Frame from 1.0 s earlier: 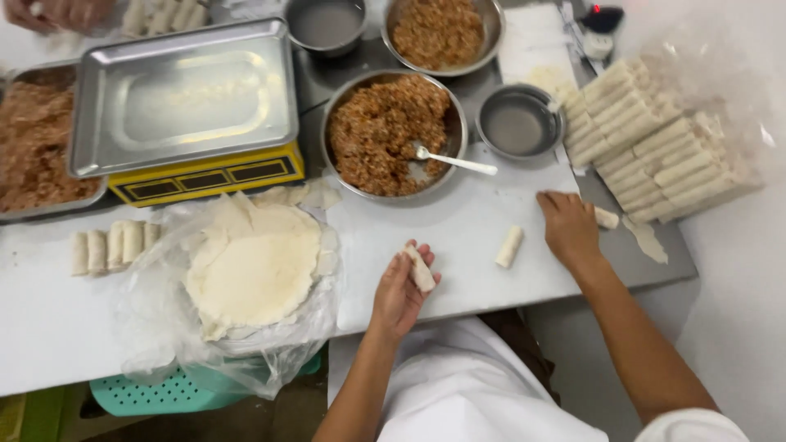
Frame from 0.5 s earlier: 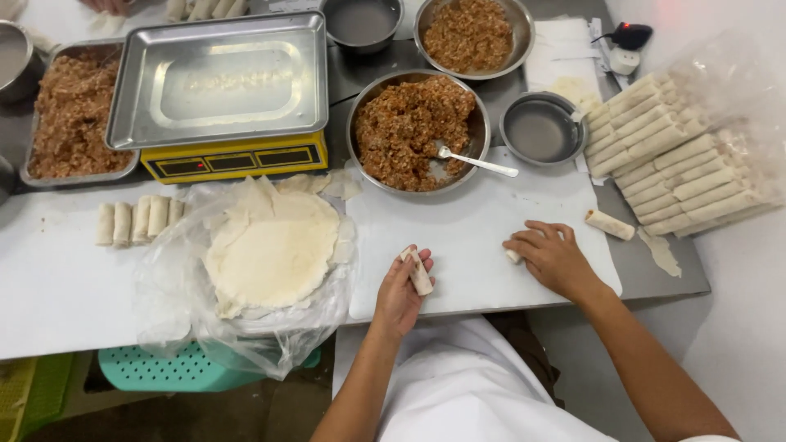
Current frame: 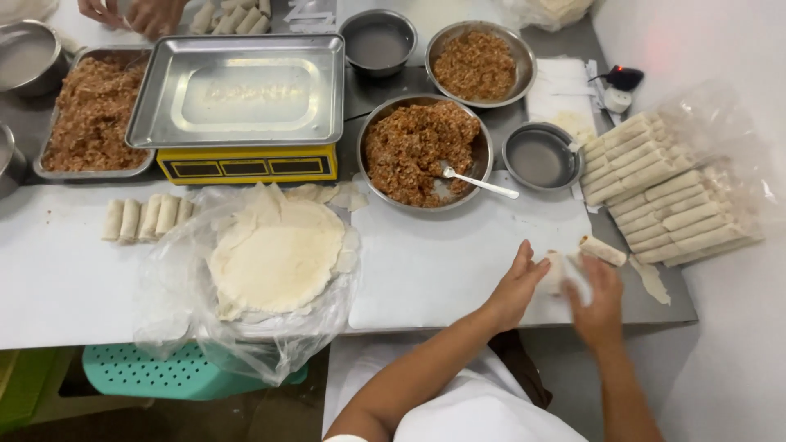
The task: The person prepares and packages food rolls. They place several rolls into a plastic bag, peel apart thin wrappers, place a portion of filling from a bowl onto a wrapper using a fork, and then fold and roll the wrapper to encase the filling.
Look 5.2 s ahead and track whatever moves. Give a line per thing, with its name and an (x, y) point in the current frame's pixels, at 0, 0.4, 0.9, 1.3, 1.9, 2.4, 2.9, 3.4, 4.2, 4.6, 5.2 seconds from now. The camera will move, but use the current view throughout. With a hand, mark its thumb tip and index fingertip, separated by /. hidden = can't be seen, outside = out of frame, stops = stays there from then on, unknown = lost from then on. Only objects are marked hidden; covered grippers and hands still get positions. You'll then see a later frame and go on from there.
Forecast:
small wrapped spring roll: (551, 273) (588, 248) (587, 264) stops
small wrapped spring roll: (574, 277) (603, 243) (603, 254) stops
thin round pale wrapper: (278, 258) (278, 258) (278, 258) (278, 258) (278, 258) (275, 249) (274, 253) (274, 253) (289, 259) (368, 277) (346, 291)
torn wrapper scrap: hidden hidden hidden hidden hidden hidden hidden hidden hidden (433, 228) (430, 245)
left hand: (542, 260)/(520, 244) (334, 273)/(315, 251) (317, 247)/(303, 245) (264, 207)/(261, 203) (328, 263)/(313, 246) (315, 263)/(313, 259) (348, 226)/(346, 199) (351, 247)/(337, 218) (239, 264)/(243, 268) (394, 271)/(395, 246) (426, 265)/(421, 242)
right hand: (566, 279)/(580, 254) (585, 266)/(585, 250) (492, 283)/(490, 265) (464, 306)/(455, 290) (456, 306)/(445, 293) (463, 299)/(452, 291) (460, 297)/(451, 291) (462, 297)/(453, 293) (448, 298)/(439, 285) (412, 273)/(416, 264) (442, 254)/(440, 251)

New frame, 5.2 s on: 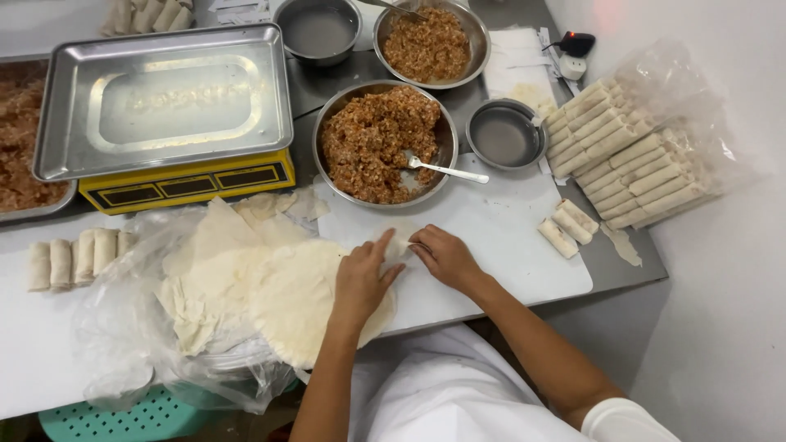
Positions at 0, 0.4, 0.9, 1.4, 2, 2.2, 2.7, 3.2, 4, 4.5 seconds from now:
thin round pale wrapper: (317, 301) (335, 303) (319, 299) (370, 270) (398, 279) (437, 285) (432, 291) (447, 292) (449, 274) (465, 270)
thin round pale wrapper: hidden hidden hidden hidden hidden hidden hidden (419, 255) (404, 266) (352, 295)
torn wrapper scrap: (398, 242) (294, 198) (304, 199) stops
left hand: (397, 261)/(388, 237) (330, 252)/(309, 226) (376, 305)/(367, 300) (393, 298)/(393, 293) (420, 299)/(418, 287) (415, 311)/(406, 297) (430, 288)/(431, 258) (412, 264)/(413, 245) (381, 261)/(392, 263) (295, 277)/(306, 275)
right hand: (413, 247)/(409, 244) (399, 303)/(385, 283) (408, 289)/(402, 270) (412, 296)/(410, 290) (432, 288)/(436, 268) (457, 255)/(454, 258) (456, 263)/(453, 250) (453, 263)/(448, 258) (490, 232)/(484, 244) (505, 234)/(521, 258)

